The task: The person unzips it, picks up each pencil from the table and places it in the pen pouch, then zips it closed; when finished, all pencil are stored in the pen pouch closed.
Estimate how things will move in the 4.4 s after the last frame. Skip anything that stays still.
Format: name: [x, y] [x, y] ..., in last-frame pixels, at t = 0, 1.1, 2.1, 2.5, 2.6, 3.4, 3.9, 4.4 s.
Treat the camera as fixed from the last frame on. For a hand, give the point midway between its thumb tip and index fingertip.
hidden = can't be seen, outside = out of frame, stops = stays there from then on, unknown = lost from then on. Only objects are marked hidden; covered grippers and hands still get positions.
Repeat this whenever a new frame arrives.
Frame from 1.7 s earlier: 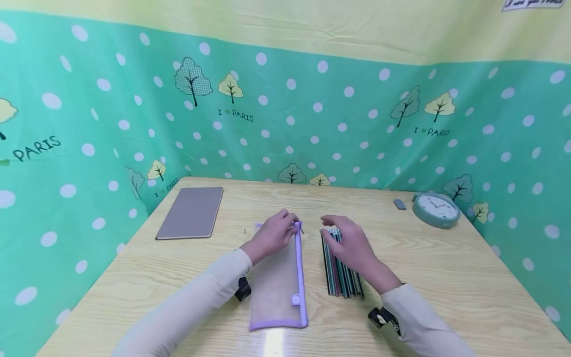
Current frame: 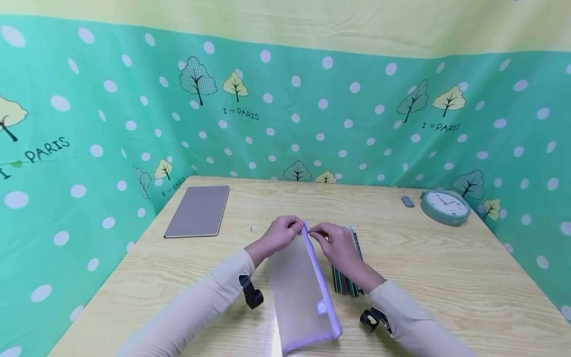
translucent pen pouch with purple zipper: [302, 291] [276, 260] [292, 255] [282, 241] [281, 239] [275, 248] [279, 249] [284, 250]
dark striped pencil: hidden [349, 246] [349, 246] [349, 246] [349, 250] [350, 266] [345, 233] [283, 214]
left hand: [300, 227] [257, 210] [282, 221] [274, 221] [273, 221] [271, 232] [273, 235] [277, 233]
right hand: [307, 235] [317, 272] [303, 270] [310, 257] [327, 248] [355, 248] [358, 210] [306, 196]

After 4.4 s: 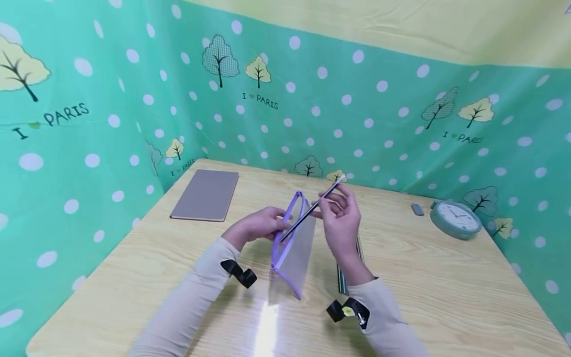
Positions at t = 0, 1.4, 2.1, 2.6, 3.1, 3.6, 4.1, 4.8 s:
dark striped pencil: [312, 209] [312, 223] hidden hidden hidden hidden hidden hidden
yellow pencil: [362, 262] [362, 262] [362, 262] [365, 259] [355, 214] [315, 215] [309, 218] hidden
right hand: [324, 193] [308, 212] [359, 237] [362, 241] [363, 195] [325, 197] [307, 207] [338, 212]

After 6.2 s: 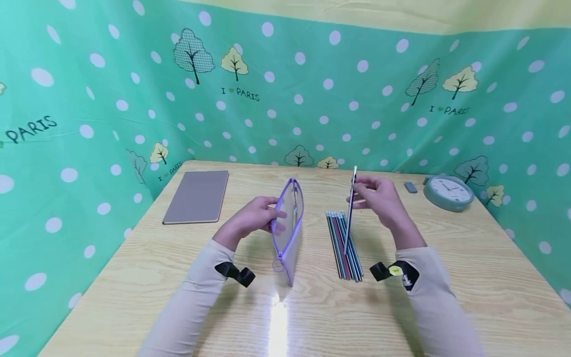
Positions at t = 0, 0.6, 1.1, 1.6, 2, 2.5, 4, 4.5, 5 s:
dark blue striped pencil: [350, 210] [312, 199] [301, 213] [299, 214] hidden hidden hidden hidden hidden
light blue pencil: [354, 251] [354, 251] [354, 251] [354, 251] [354, 251] [354, 251] [333, 197] [307, 210] [302, 211]
right hand: [350, 185] [324, 179] [300, 198] [297, 202] [302, 200] [343, 211] [344, 176] [318, 188] [303, 199]

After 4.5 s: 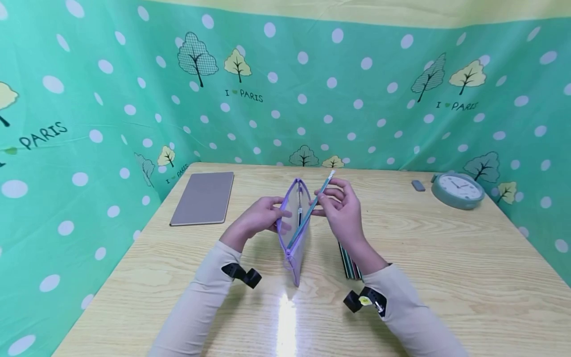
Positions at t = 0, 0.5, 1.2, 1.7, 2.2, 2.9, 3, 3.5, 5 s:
dark blue striped pencil: [357, 247] [357, 247] [357, 247] [357, 247] [359, 249] [355, 202] [355, 198] [343, 192] [308, 211]
right hand: [321, 187] [307, 199] [318, 195] [350, 215] [349, 225] [363, 175] [367, 171] [362, 168] [316, 195]

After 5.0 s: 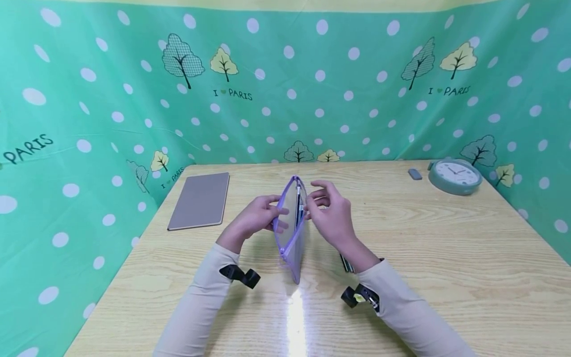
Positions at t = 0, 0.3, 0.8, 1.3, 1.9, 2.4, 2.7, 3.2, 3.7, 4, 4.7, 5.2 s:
teal pencil: [351, 243] [351, 243] [351, 243] [361, 241] [349, 192] [327, 187] [304, 204] [303, 206] [302, 208] hidden hidden hidden
black striped pencil: hidden hidden [349, 242] [349, 242] [349, 242] [349, 242] [349, 242] [349, 242] [349, 242] [349, 242] [349, 242] [349, 223]
right hand: [307, 191] [329, 191] [342, 221] [346, 217] [348, 164] [336, 167] [308, 183] [301, 195] [303, 195] [319, 189] [338, 219] [339, 197]

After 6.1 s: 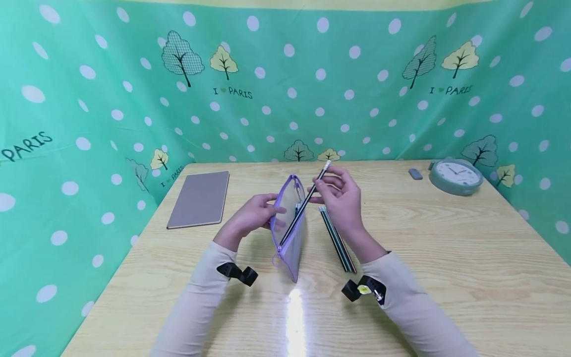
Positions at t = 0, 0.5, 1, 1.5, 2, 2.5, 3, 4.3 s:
red striped pencil: [342, 241] [342, 241] [342, 241] [342, 241] [342, 241] [342, 241] [341, 221] [296, 202]
right hand: [316, 175] [303, 186] [298, 192] [296, 195] [319, 189] [331, 220] [334, 198] [305, 177]

